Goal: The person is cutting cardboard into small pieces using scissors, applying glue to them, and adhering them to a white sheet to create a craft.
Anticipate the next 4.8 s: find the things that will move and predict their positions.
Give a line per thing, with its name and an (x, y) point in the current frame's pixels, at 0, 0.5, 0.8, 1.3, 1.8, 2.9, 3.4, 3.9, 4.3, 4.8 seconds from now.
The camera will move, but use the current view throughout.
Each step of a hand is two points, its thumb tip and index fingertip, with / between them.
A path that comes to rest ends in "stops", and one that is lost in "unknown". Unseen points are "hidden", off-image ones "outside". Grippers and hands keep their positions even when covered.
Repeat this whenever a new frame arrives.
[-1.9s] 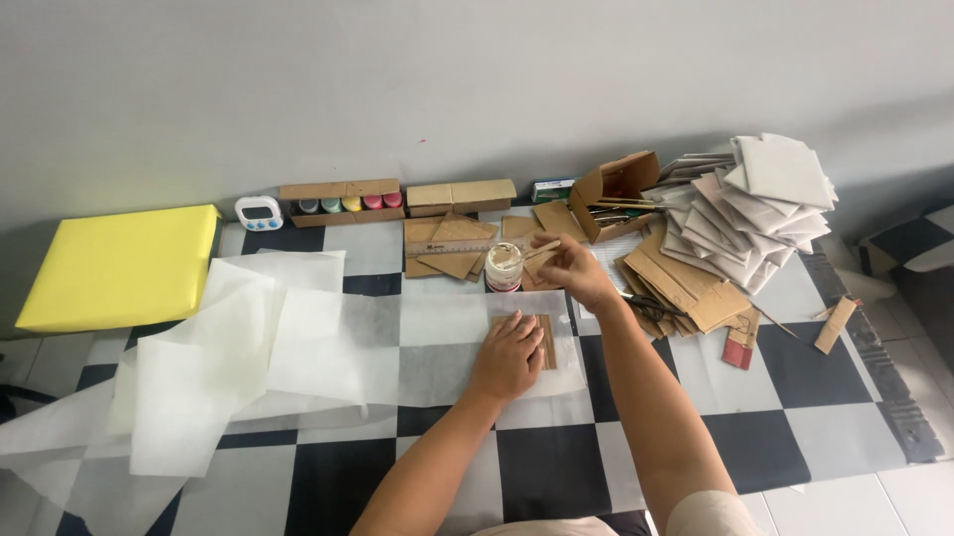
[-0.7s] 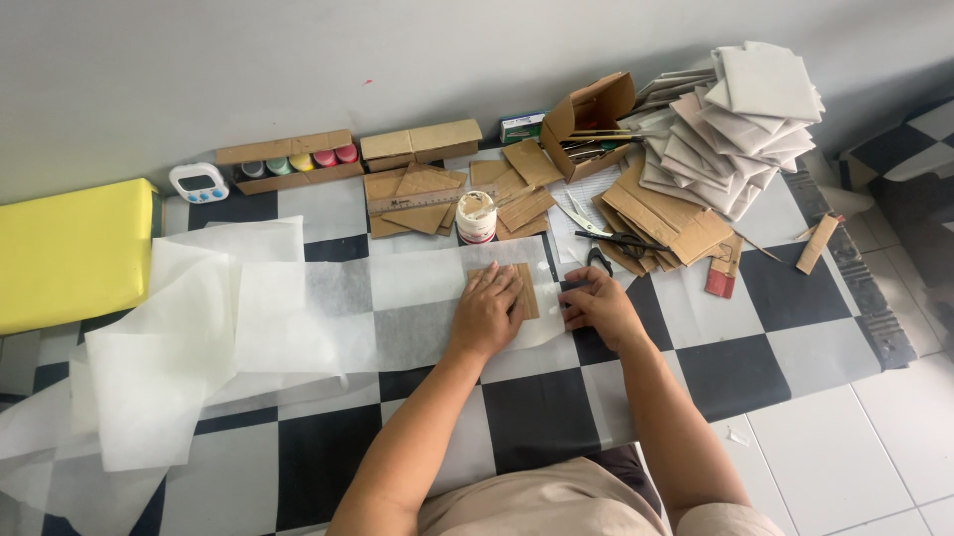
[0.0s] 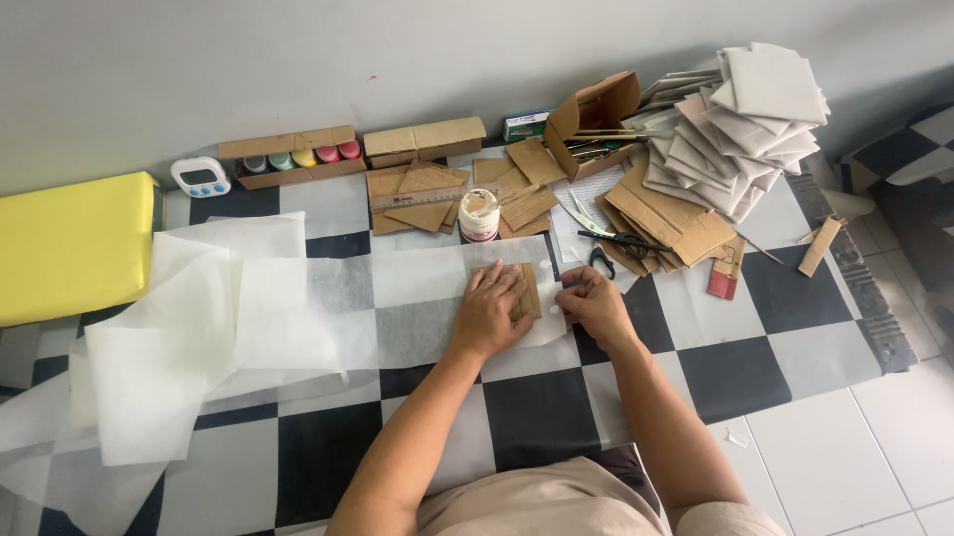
left hand: (533, 313)/(526, 281) (528, 314)/(528, 284) (522, 312)/(527, 282) (504, 302)/(509, 256) (510, 305)/(508, 256) (512, 306)/(509, 256) (512, 306)/(510, 257) (513, 305)/(511, 258) (527, 304)/(514, 261) (539, 322)/(523, 263)
right hand: (558, 300)/(561, 282) (556, 300)/(558, 281) (544, 303)/(544, 285) (555, 308)/(548, 296) (555, 296)/(544, 282) (540, 301)/(535, 264) (540, 301)/(533, 262) (540, 301)/(530, 263) (538, 305)/(530, 265) (539, 313)/(530, 262)

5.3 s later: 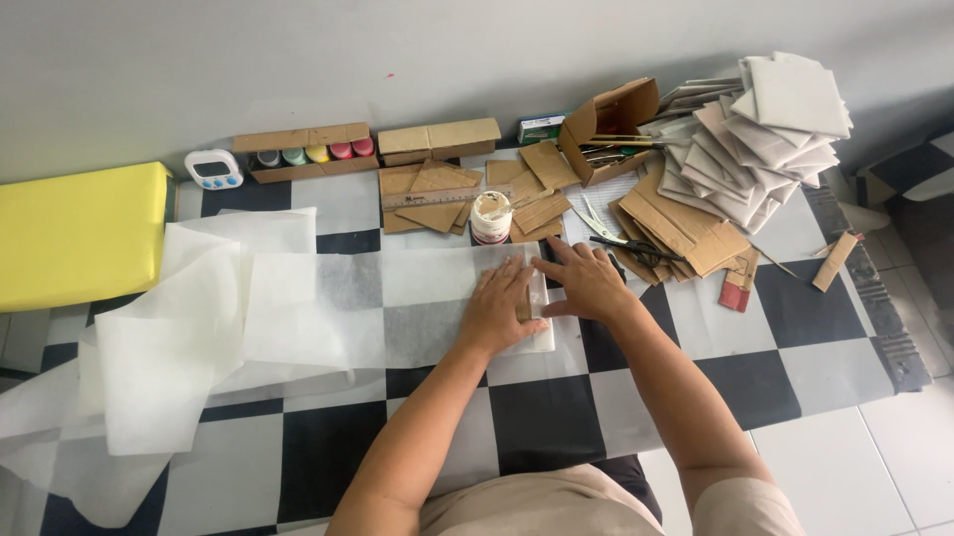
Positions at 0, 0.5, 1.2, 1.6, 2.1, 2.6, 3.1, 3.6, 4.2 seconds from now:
left hand: (546, 328)/(531, 266) (544, 342)/(534, 269) (542, 347)/(527, 261) stops
right hand: (547, 315)/(534, 262) (545, 320)/(531, 257) (547, 321)/(532, 255) (541, 323)/(539, 259) (547, 323)/(539, 264) (547, 325)/(539, 268) (532, 331)/(537, 276) (530, 330)/(539, 267) (537, 335)/(543, 279)

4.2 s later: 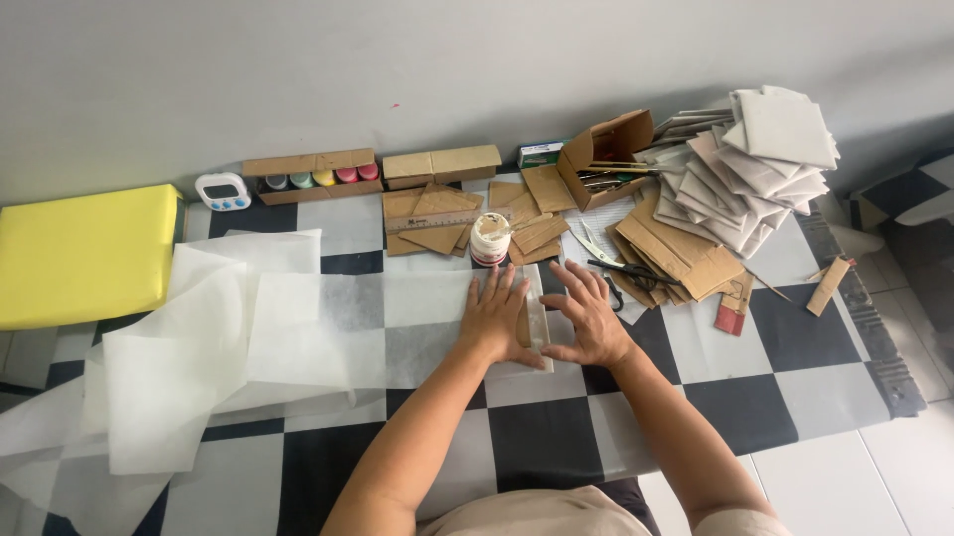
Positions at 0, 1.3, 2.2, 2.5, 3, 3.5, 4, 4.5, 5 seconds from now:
left hand: (542, 370)/(525, 282) (540, 370)/(524, 279) (541, 369)/(524, 277) (535, 369)/(523, 277) (511, 339)/(501, 306) stops
right hand: (536, 355)/(541, 299) (539, 381)/(544, 321) (532, 389)/(537, 334) (530, 387)/(537, 343) (530, 386)/(535, 333) (531, 385)/(543, 328) (533, 382)/(545, 332) (528, 383)/(543, 339) (555, 320)/(567, 318)

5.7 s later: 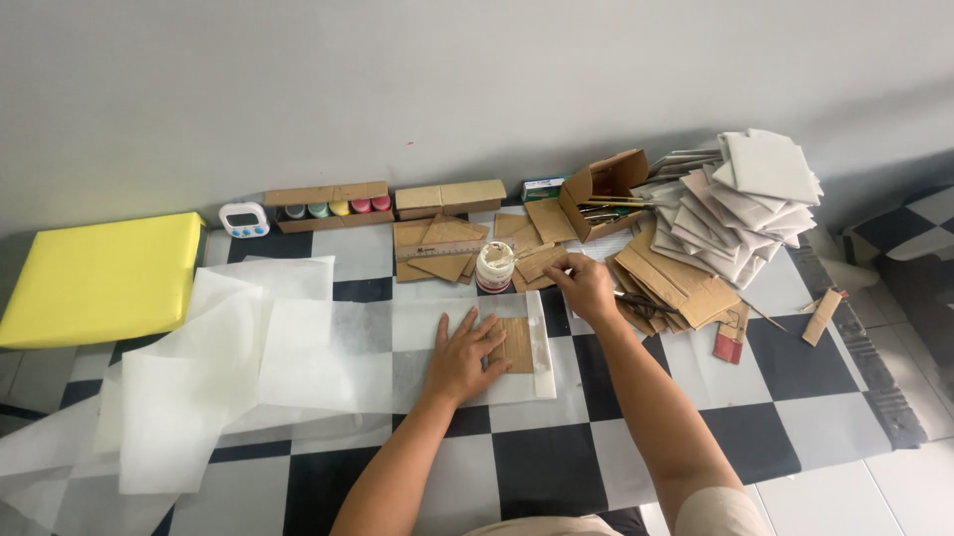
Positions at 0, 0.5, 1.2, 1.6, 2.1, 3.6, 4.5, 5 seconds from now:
clear plastic ruler: (441, 249) (484, 266) (550, 293) (558, 317) (550, 319) (542, 329) (549, 333) (555, 352)
left hand: (509, 363)/(506, 333) (507, 358)/(505, 332) (507, 363)/(504, 337) (506, 364)/(505, 335) (507, 361)/(504, 335) (507, 362)/(503, 336) (505, 362)/(486, 306) (505, 365)/(475, 300)
right hand: (546, 273)/(554, 276) (513, 246)/(515, 253) (571, 325)/(575, 301) (583, 320)/(574, 314) (565, 321)/(544, 309) (553, 327)/(541, 321) (561, 338)/(551, 334) (564, 347)/(557, 346)

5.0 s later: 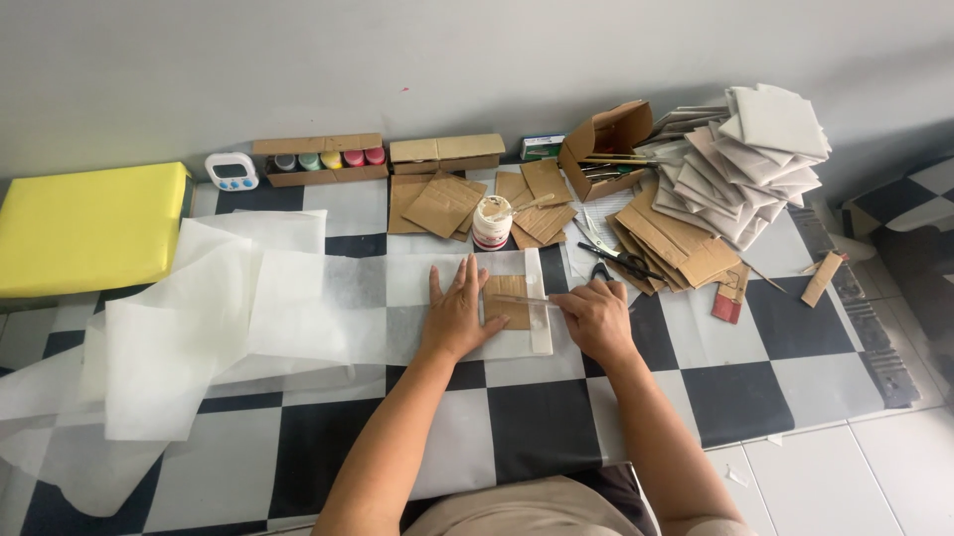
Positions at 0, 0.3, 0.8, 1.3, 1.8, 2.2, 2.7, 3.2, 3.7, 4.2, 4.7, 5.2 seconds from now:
clear plastic ruler: (553, 304) (553, 301) (553, 292) (565, 285) (558, 292) (594, 296) (599, 288) (602, 283) (601, 279) (600, 270) stops
left hand: (502, 320)/(472, 254) (503, 320)/(472, 254) (505, 320)/(478, 255) (506, 320)/(478, 256) (505, 319)/(480, 259) (506, 318)/(483, 264) (504, 317)/(489, 270) stops
right hand: (562, 302)/(555, 301) (558, 295)/(549, 296) (558, 293)/(545, 289) (570, 288)/(560, 281) (558, 290)/(556, 290) (573, 298)/(561, 270) (571, 290)/(561, 259) (575, 293)/(557, 284) (574, 289)/(558, 280) stops

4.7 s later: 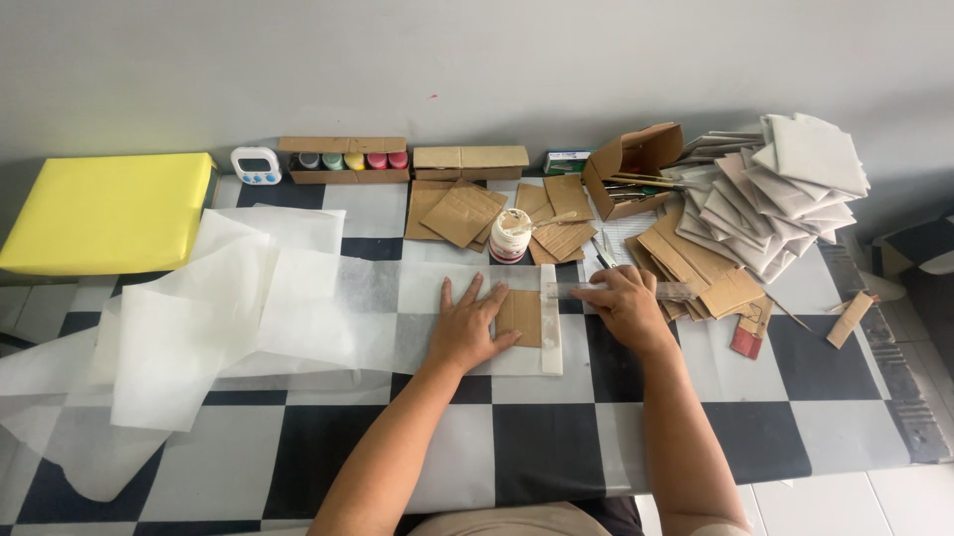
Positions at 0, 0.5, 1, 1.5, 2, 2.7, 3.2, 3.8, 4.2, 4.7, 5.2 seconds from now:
clear plastic ruler: (619, 292) (618, 292) (623, 295) (619, 317) (625, 320) (619, 319) (617, 323) (624, 332) stops
right hand: (588, 303)/(576, 296) (591, 305)/(578, 297) (594, 306)/(580, 298) (588, 331)/(573, 322) (592, 331)/(581, 322) (589, 332)/(575, 322) (587, 333)/(574, 325) (597, 346)/(584, 339) (592, 349)/(578, 340) stops

